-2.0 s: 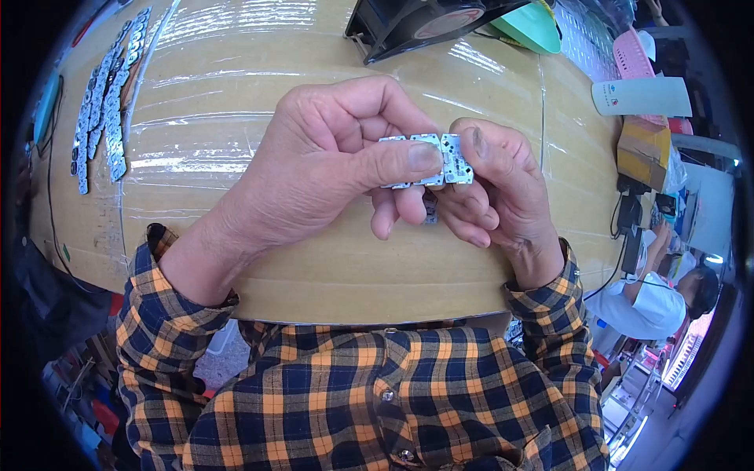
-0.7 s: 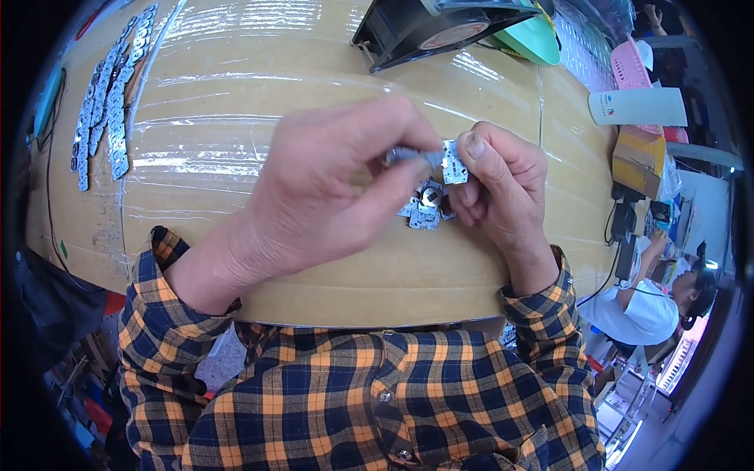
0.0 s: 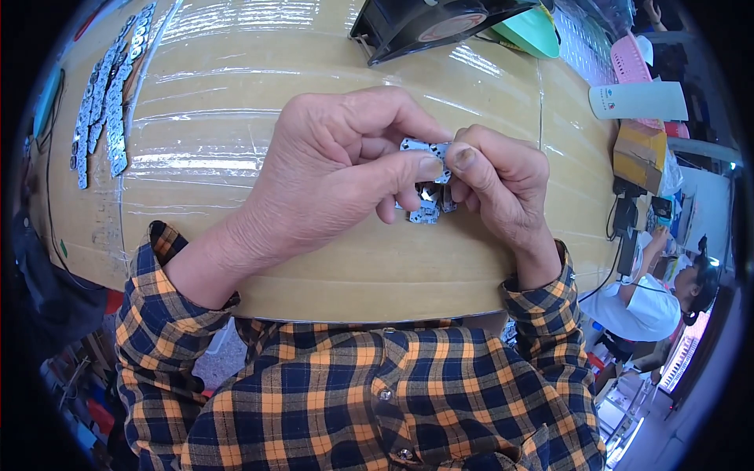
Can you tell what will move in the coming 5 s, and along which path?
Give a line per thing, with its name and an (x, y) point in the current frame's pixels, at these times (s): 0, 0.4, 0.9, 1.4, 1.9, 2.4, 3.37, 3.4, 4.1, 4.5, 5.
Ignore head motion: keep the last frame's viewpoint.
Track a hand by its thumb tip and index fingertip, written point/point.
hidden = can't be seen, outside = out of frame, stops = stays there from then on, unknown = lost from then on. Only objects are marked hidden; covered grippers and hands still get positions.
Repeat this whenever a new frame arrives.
short white circuit board strip: (422, 159) (429, 160) (430, 152) (427, 142) (429, 148) (414, 151) (421, 141) (422, 140) (448, 165) (451, 151) (448, 155)
left hand: (431, 162)/(439, 142) (431, 155)/(429, 145) (417, 155)/(428, 136) (417, 151)/(427, 132) (423, 158)/(428, 143) (414, 155)/(414, 143) (409, 150)/(404, 142) (413, 147)/(408, 140) (442, 165)/(444, 154) (438, 154)/(436, 142) (439, 180)/(424, 153)
right hand: (458, 147)/(451, 177) (467, 146)/(455, 178) (474, 129)/(464, 173) (469, 133)/(457, 179) (469, 127)/(461, 173) (433, 171)/(449, 191) (442, 151)/(435, 186) (448, 148)/(440, 187) (467, 133)/(459, 190) (476, 125)/(464, 183) (473, 125)/(469, 162)

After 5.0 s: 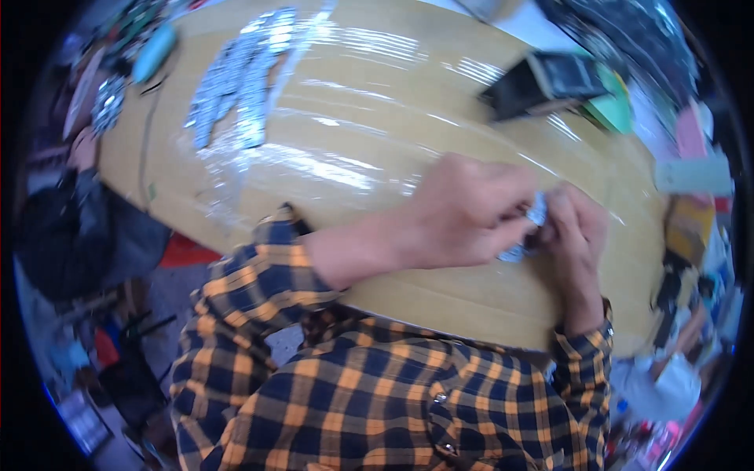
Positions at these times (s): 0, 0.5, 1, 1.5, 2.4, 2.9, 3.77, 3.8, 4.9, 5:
white circuit board strip with round battery holders: hidden hidden (480, 194) (507, 230) (494, 213) (478, 253) (507, 191) (507, 191) (513, 192) (500, 201)
small white circuit board: hidden hidden hidden hidden hidden (525, 254) (551, 199) (550, 199) (531, 217) (529, 216)
silver coin cell battery: hidden hidden (554, 191) (556, 198) (560, 212) hidden hidden hidden hidden hidden
left hand: (527, 227)/(521, 204) (261, 97)/(236, 92) (457, 182)/(473, 187) (515, 229)/(528, 189) (470, 243)/(455, 231) (470, 265)/(457, 261) (519, 201)/(534, 183) (516, 202)/(535, 183) (509, 181)/(528, 171) (505, 199)/(523, 193)
right hand: (557, 188)/(549, 218) (559, 181)/(548, 207) (570, 181)/(554, 210) (568, 190)/(550, 216) (575, 206)/(557, 235) (539, 245)/(530, 263) (563, 188)/(550, 218) (562, 188)/(548, 217) (542, 205)/(542, 229) (538, 212)/(541, 231)

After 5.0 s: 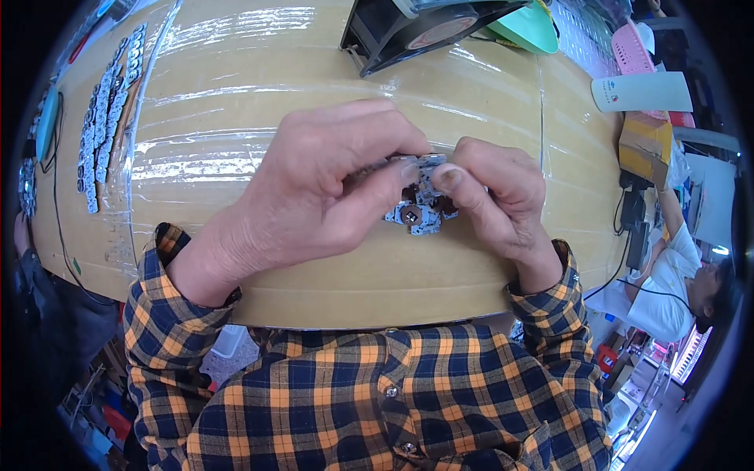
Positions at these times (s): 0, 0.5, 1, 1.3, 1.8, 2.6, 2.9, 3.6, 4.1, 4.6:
white circuit board strip with round battery holders: (389, 168) (385, 180) (389, 178) (399, 174) (393, 169) (396, 168) (380, 137) (397, 176) (400, 165) (416, 156)
small white circuit board: hidden hidden (440, 184) (474, 166) (456, 162) (455, 161) (445, 165) (353, 271) stops
small white circuit board: hidden hidden hidden hidden hidden hidden hidden (438, 184) (468, 162) (460, 154)
left hand: (392, 166)/(415, 152) (397, 176)/(410, 167) (416, 187)/(423, 175) (439, 172)/(439, 138) (419, 171)/(431, 139) (394, 166)/(416, 148) (384, 152)/(410, 136) (421, 192)/(431, 169) (434, 178)/(425, 166) (405, 165)/(427, 144)
right hand: (442, 171)/(457, 189) (453, 167)/(450, 186) (458, 173)/(457, 193) (495, 134)/(487, 194) (470, 144)/(459, 186) (470, 136)/(466, 185) (458, 141)/(462, 190) (441, 186)/(450, 192) (479, 141)/(482, 192) (472, 140)/(471, 183)

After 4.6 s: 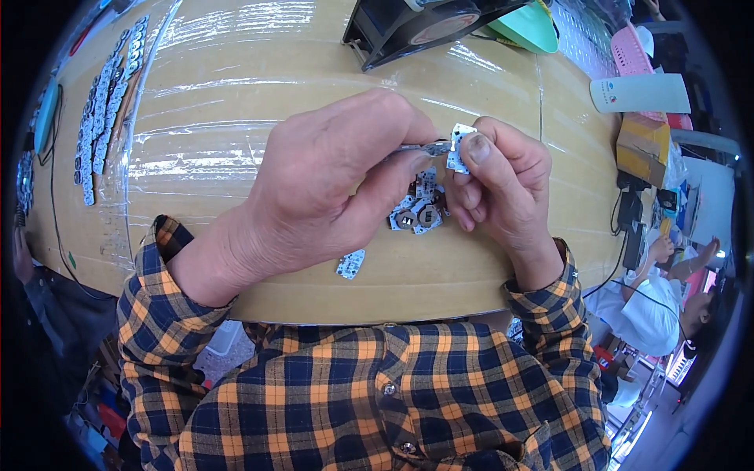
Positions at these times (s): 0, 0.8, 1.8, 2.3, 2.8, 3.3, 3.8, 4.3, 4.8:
white circuit board strip with round battery holders: (418, 148) (393, 136) (417, 161) (417, 148) (417, 146) (413, 143) (426, 160) (428, 164) (428, 147)
small white circuit board: hidden hidden (462, 169) (455, 157) (455, 154) (456, 148) hidden hidden hidden
left hand: (407, 158)/(429, 137) (402, 155)/(412, 136) (433, 161)/(436, 160) (407, 160)/(431, 133) (404, 154)/(429, 130) (413, 161)/(440, 136) (428, 164)/(437, 153) (424, 166)/(428, 156) (419, 158)/(428, 136)
right hand: (474, 135)/(471, 178) (467, 139)/(470, 180) (480, 149)/(469, 194) (472, 143)/(463, 180) (470, 140)/(465, 180) (467, 135)/(466, 173) (456, 164)/(459, 185) (459, 146)/(451, 176) (467, 137)/(462, 171)

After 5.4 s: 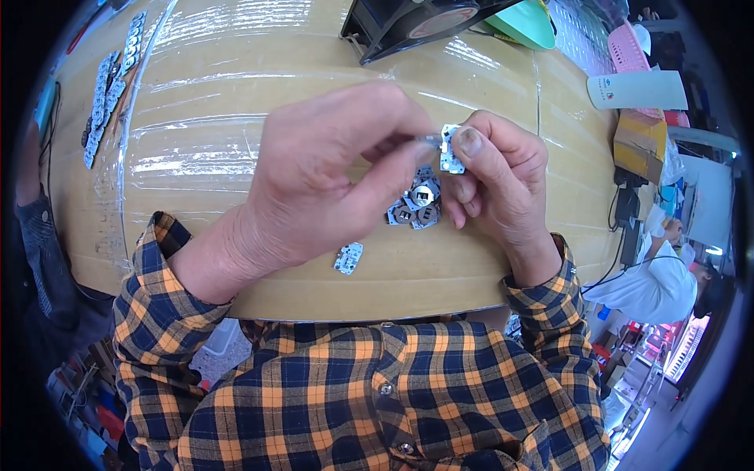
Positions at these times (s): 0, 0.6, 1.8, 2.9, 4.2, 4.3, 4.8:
white circuit board strip with round battery holders: (429, 141) (427, 142) (446, 144) (418, 120) (434, 163) (436, 154) (426, 143)
left hand: (411, 148)/(422, 126) (417, 147)/(424, 133) (426, 149)/(436, 120) (398, 119)/(403, 111) (413, 185)/(415, 162) (422, 174)/(422, 156) (411, 146)/(412, 140)
right hand: (466, 129)/(459, 167) (452, 154)/(456, 170) (467, 120)/(457, 172) (431, 108)/(424, 147) (445, 175)/(447, 188) (449, 143)/(444, 189) (442, 129)/(438, 177)

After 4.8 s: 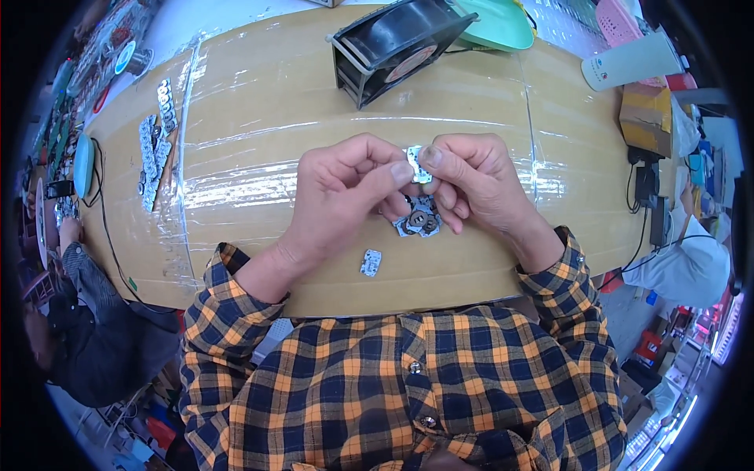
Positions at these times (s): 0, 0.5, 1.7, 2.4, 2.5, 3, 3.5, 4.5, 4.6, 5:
white circuit board strip with round battery holders: (166, 105) (166, 105) (158, 76) (350, 178) (371, 179) (392, 172) (385, 154) (385, 215) (386, 217) (376, 188)
small white circuit board: hidden hidden hidden hidden hidden hidden (427, 185) (427, 212) (430, 215) (438, 175)
silver coin cell battery: hidden hidden hidden (454, 159) (458, 145) (453, 163) (453, 179) hidden hidden hidden
left hand: (403, 170)/(406, 164) (414, 181)/(411, 166) (164, 84)/(150, 77) (355, 162)/(365, 139) (371, 167)/(379, 144) (386, 181)/(391, 153) (364, 182)/(397, 176) (401, 221)/(397, 216) (404, 224)/(400, 219) (396, 188)/(397, 178)
right hand: (428, 151)/(433, 190) (437, 145)/(442, 183) (458, 210)/(468, 231) (468, 150)/(463, 186) (471, 138)/(465, 175) (470, 148)/(467, 193) (466, 161)/(464, 209) (433, 204)/(444, 223) (436, 204)/(443, 226) (450, 163)/(440, 198)

